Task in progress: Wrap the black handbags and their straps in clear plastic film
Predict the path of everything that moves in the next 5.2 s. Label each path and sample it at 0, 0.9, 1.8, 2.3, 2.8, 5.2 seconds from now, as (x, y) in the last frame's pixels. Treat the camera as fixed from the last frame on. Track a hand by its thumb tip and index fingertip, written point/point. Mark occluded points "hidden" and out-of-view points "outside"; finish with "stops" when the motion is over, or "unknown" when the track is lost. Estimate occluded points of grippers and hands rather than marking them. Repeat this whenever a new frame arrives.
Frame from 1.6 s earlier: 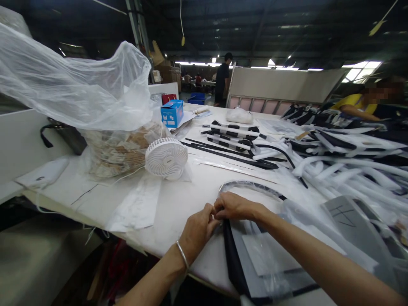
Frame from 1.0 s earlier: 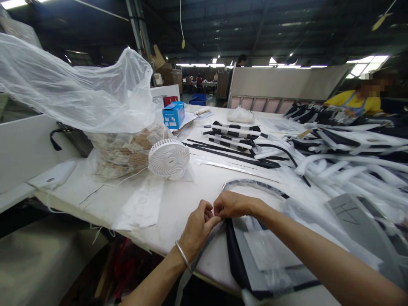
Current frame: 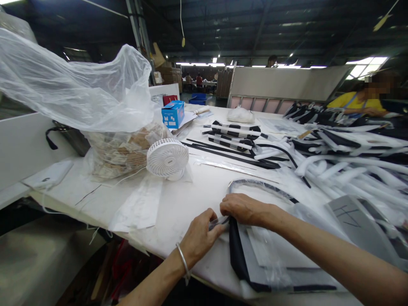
black handbag with straps: (273, 249) outside hidden hidden outside (282, 304)
clear plastic strap sleeve: (218, 223) outside hidden hidden outside outside
left hand: (221, 224)/(218, 225) (252, 291)/outside unknown
right hand: (230, 213)/(227, 218) (254, 280)/(249, 289) outside outside outside (209, 293)/outside

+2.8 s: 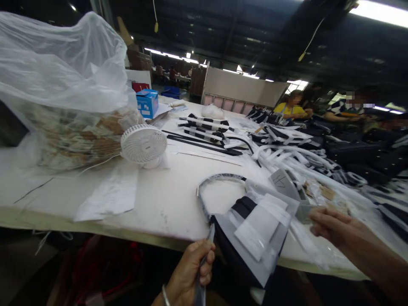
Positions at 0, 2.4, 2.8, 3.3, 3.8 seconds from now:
black handbag with straps: (254, 234) (239, 235) (238, 233) (237, 231) (237, 230)
clear plastic strap sleeve: (205, 259) (191, 293) (188, 287) (196, 264) (194, 262)
left hand: (214, 242)/(212, 249) (200, 266)/(205, 281) (200, 264)/(200, 283) (200, 264)/(197, 280) (196, 263)/(194, 279)
right hand: (306, 218)/(309, 228) (189, 247)/(189, 263) (199, 279)/(194, 277) (216, 245)/(194, 248) (198, 261)/(192, 260)

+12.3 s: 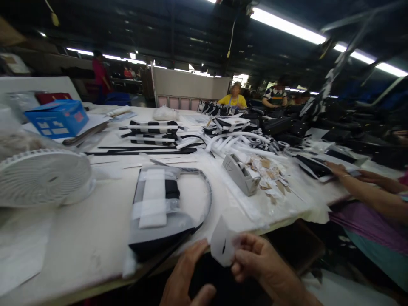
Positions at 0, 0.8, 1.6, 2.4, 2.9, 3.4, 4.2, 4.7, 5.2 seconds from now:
clear plastic strap sleeve: (223, 242) outside outside outside outside (133, 305) outside outside outside
left hand: (209, 284)/(205, 248) outside outside outside outside outside outside outside outside
right hand: (234, 252)/(232, 247) (148, 284)/(148, 277) (156, 302)/(163, 302) outside/(140, 297) (141, 297)/outside (156, 279)/(153, 281) (154, 274)/(155, 285) stops

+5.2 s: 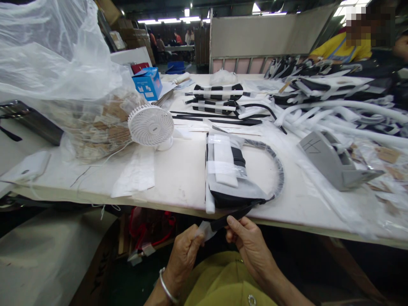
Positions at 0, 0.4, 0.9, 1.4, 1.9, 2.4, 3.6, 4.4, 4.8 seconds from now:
clear plastic strap sleeve: (205, 230) (205, 233) (204, 234) (205, 232) (205, 232) (207, 239) (204, 228) (216, 221) (233, 214)
left hand: (201, 234)/(201, 248) (200, 236)/(200, 251) (199, 237)/(199, 252) (199, 236)/(200, 249) (200, 236)/(201, 250) (205, 236)/(202, 245) (201, 226)/(199, 236) (218, 224)/(219, 226) (231, 216)/(231, 224)
right hand: (229, 218)/(228, 225) (230, 217)/(229, 224) (229, 216)/(228, 224) (229, 216)/(228, 223) (229, 217)/(228, 225) (212, 238)/(211, 242) (229, 216)/(232, 226) (247, 221)/(239, 221) (252, 229)/(246, 230)

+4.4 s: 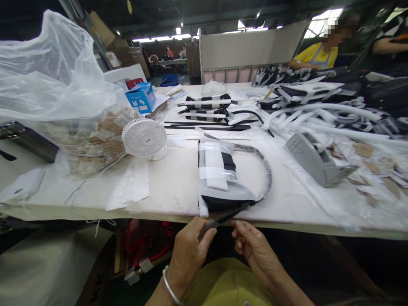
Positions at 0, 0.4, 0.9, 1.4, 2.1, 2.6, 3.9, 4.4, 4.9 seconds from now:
black handbag with straps: (221, 177) (221, 177) (223, 171) stops
clear plastic strap sleeve: (209, 226) (225, 217) (240, 211) (255, 204) (251, 200) (246, 210) (249, 201) stops
left hand: (211, 228)/(212, 230) (222, 220)/(223, 228) (249, 199)/(252, 202) (255, 194)/(252, 197) (245, 212)/(249, 212) (237, 220)/(248, 209) (254, 205)/(247, 218) unknown
right hand: (238, 223)/(232, 225) (244, 231)/(239, 233) (247, 237)/(239, 244) (255, 201)/(248, 204) (252, 203)/(250, 209) (250, 197)/(250, 206) (323, 174)/(316, 179) (338, 155)/(336, 161) (362, 169)/(372, 175)

